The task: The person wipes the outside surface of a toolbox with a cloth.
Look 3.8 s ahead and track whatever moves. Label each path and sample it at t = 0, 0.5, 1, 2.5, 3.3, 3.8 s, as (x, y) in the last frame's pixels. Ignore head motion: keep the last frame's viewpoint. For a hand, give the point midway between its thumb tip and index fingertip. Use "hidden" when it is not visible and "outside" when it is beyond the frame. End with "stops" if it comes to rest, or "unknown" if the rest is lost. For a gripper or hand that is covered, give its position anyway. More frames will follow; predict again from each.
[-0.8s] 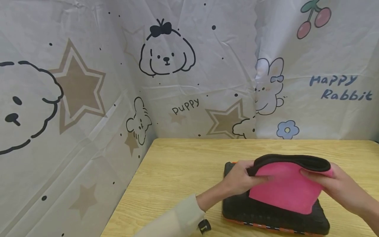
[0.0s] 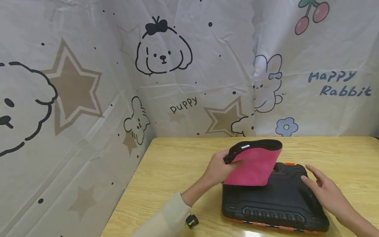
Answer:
pink cloth with black trim: (253, 163) (232, 153) (207, 150) (222, 166) (223, 171) (222, 177)
left hand: (237, 159) (219, 148) (200, 146) (221, 163) (222, 170) (222, 174)
right hand: (296, 166) (293, 173) (295, 175) unknown

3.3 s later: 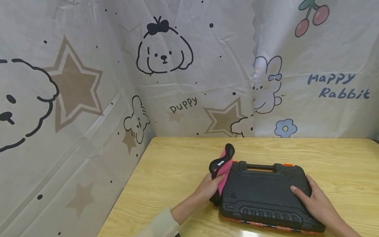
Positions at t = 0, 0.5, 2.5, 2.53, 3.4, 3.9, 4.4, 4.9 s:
pink cloth with black trim: (222, 171) (221, 177) (213, 174) (213, 174) (227, 166) (253, 175) (274, 194) (283, 189)
left hand: (221, 170) (221, 174) (211, 162) (211, 162) (221, 158) (243, 169) (258, 182) (262, 177)

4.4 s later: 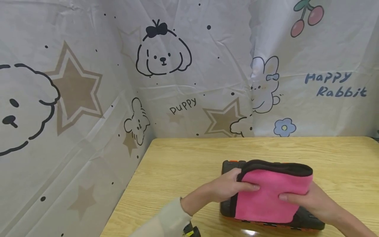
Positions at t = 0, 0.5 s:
pink cloth with black trim: (272, 192) (282, 187)
right hand: (269, 182) (277, 175)

